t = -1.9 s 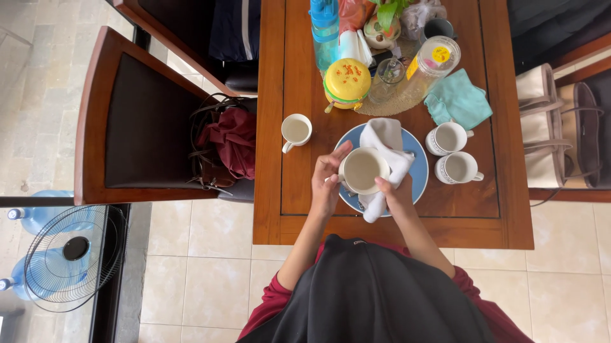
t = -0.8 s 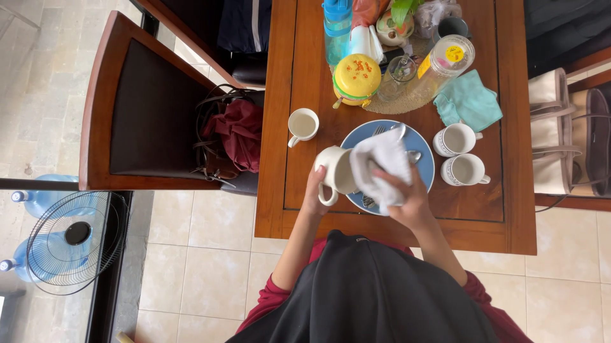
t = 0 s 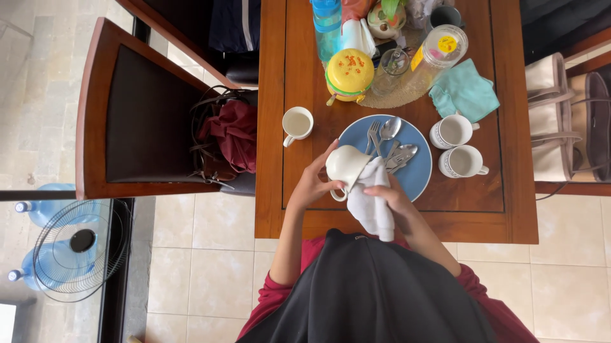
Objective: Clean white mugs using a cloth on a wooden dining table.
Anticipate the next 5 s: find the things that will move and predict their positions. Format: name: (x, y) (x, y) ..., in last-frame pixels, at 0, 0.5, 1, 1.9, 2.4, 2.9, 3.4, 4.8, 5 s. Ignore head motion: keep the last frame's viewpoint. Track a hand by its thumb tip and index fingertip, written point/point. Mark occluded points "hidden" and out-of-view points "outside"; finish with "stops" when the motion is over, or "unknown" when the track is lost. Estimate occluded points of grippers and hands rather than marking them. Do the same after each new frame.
plain white mug: (347, 167) (346, 166) (348, 163) (333, 158) (338, 163) (343, 182) (354, 175) (300, 82) (302, 89)
white cloth: (372, 198) (370, 202) (346, 193) (367, 203) (360, 175) (382, 178) (384, 180) (407, 172) (408, 171)
left hand: (347, 190)/(337, 142) (352, 173)/(330, 146) (336, 163)/(338, 147) (321, 170)/(320, 139) (345, 165)/(334, 146) (328, 183)/(336, 156) (348, 183)/(336, 154) (286, 66)/(290, 77) (292, 71)/(295, 86)
right hand: (368, 191)/(359, 176) (367, 179)/(358, 171) (351, 194)/(346, 176) (370, 201)/(359, 170) (367, 194)/(349, 174) (375, 177)/(371, 160) (376, 165)/(377, 161) (409, 157)/(412, 155) (411, 158)/(414, 157)

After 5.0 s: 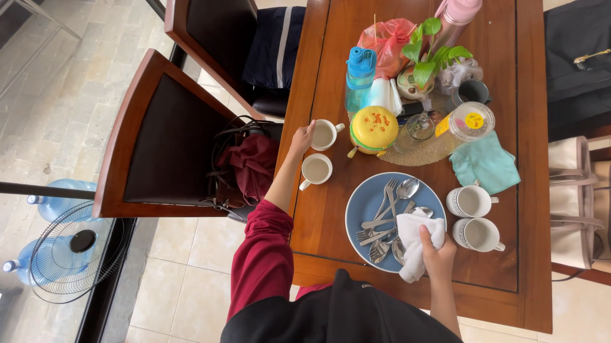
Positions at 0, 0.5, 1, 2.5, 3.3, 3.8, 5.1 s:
white mug with black pattern: (476, 234) (476, 234) (476, 234) (462, 244) (417, 235) (387, 243) (370, 245)
white cloth: (418, 240) (411, 241) (418, 242) (527, 274) (460, 267) (410, 271) (389, 288)
left hand: (314, 120)/(315, 132) (318, 125)/(315, 142) (321, 139)/(309, 128) (476, 265)/(452, 228) (395, 238)/(402, 219) (393, 245)/(387, 221) (374, 246)/(376, 223)
right hand: (423, 228)/(425, 225) (417, 229)/(419, 225) (424, 235)/(429, 227) (537, 270)/(538, 257) (463, 261)/(457, 252) (401, 287)/(402, 256) (372, 290)/(372, 267)

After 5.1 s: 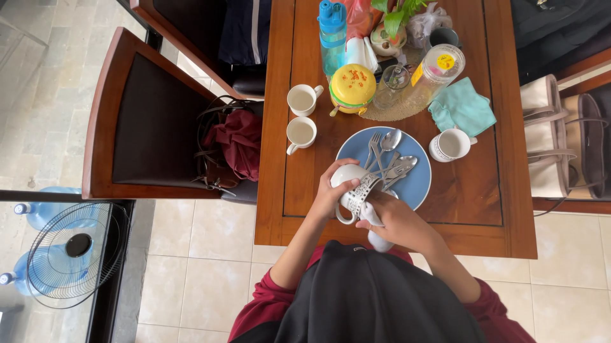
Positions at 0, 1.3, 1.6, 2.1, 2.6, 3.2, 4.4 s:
white mug with black pattern: (353, 187) (373, 181) (371, 178) (369, 173) (368, 172) (379, 170) (354, 166)
white cloth: (374, 221) (412, 164) (406, 171) (406, 189) (420, 150) (400, 171) (397, 176)
left hand: (356, 183)/(357, 164) (353, 165)/(365, 162) (372, 165)/(369, 157) (371, 164)/(365, 152) (349, 158)/(357, 151) (365, 183)/(364, 149) (335, 174)/(337, 169)
right hand: (359, 226)/(357, 205) (418, 181)/(418, 164) (406, 197)/(391, 170) (395, 200)/(399, 192) (415, 159)/(414, 138) (396, 165)/(396, 158) (381, 207)/(381, 174)

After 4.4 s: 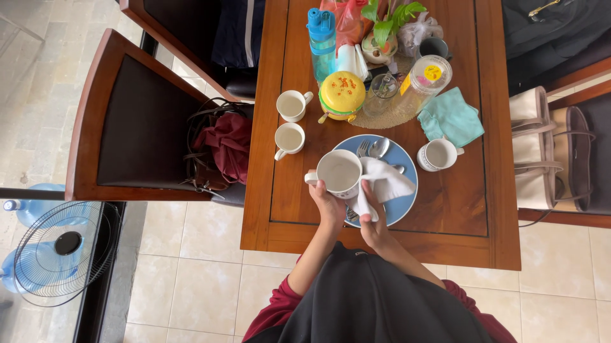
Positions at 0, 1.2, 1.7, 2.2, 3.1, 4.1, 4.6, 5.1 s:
white mug with black pattern: (339, 173) (346, 201) (351, 205) (340, 180) (345, 176) (361, 164) (368, 173) (337, 160)
white cloth: (380, 185) (416, 191) (390, 236) (396, 204) (373, 180) (387, 181) (364, 204) (365, 196)
left hand: (319, 182)/(322, 176) (356, 174)/(342, 186) (360, 189)/(350, 184) (316, 165)/(318, 174) (314, 172)/(327, 173) (332, 178)/(342, 194) (362, 200)/(354, 182) (330, 175)/(322, 157)
right hand: (363, 216)/(365, 182) (377, 211)/(377, 208) (362, 221)/(357, 209) (407, 198)/(400, 173) (370, 198)/(374, 170) (357, 208)/(370, 198) (398, 161)/(381, 154) (376, 177)/(373, 167)

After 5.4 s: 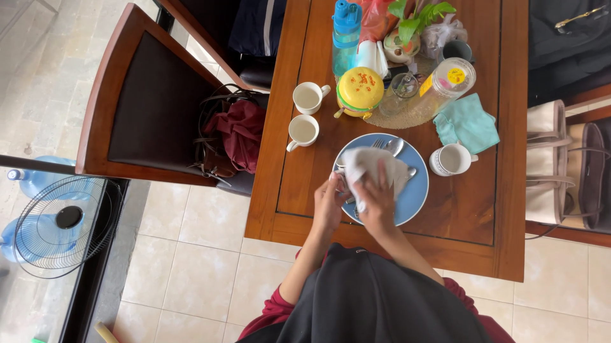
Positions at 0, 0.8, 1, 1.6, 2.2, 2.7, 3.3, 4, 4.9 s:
white mug with black pattern: (343, 174) (271, 128) (264, 112) (271, 94) (284, 76) (296, 64) (302, 66) stops
white cloth: (372, 171) (383, 173) (398, 169) (398, 168) (394, 168) (394, 167) (401, 166) (488, 193) (527, 209)
left hand: (331, 176)/(340, 185) (256, 139)/(256, 126) (254, 119)/(259, 118) (263, 101)/(270, 106) (276, 79)/(273, 69) (287, 78)/(283, 66) (287, 101)/(276, 90) (266, 163)/(266, 158) (411, 151)/(442, 165)
right hand: (364, 190)/(362, 173) (388, 186)/(382, 177) (406, 179)/(403, 169) (405, 176)/(402, 166) (399, 177)/(397, 166) (400, 176)/(398, 165) (407, 181)/(405, 167) (525, 192)/(525, 186) (543, 209)/(538, 195)

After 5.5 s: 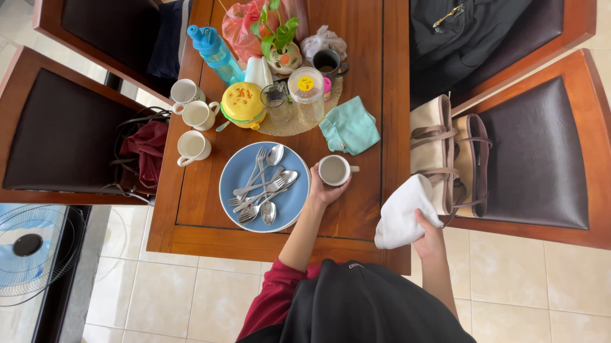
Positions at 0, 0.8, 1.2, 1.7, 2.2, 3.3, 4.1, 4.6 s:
white mug with black pattern: (334, 171) (268, 174) (208, 178) (188, 183) (196, 178) (205, 174) (200, 184) (199, 186)
white cloth: (406, 213) (364, 199) (317, 183) (192, 191) (228, 198) (232, 201) (242, 204) (233, 214)
left hand: (317, 162)/(334, 158) (251, 164)/(282, 158) (200, 167)/(240, 159) (190, 166)/(225, 163) (208, 174)/(225, 168) (214, 171)/(226, 164) (193, 175)/(224, 168) (212, 180)/(217, 168)
right hand: (417, 210)/(417, 198) (383, 201)/(381, 183) (316, 197)/(334, 178) (201, 222)/(184, 183) (221, 212)/(209, 187) (236, 205)/(232, 188) (235, 211)/(225, 196) (232, 212)/(227, 201)

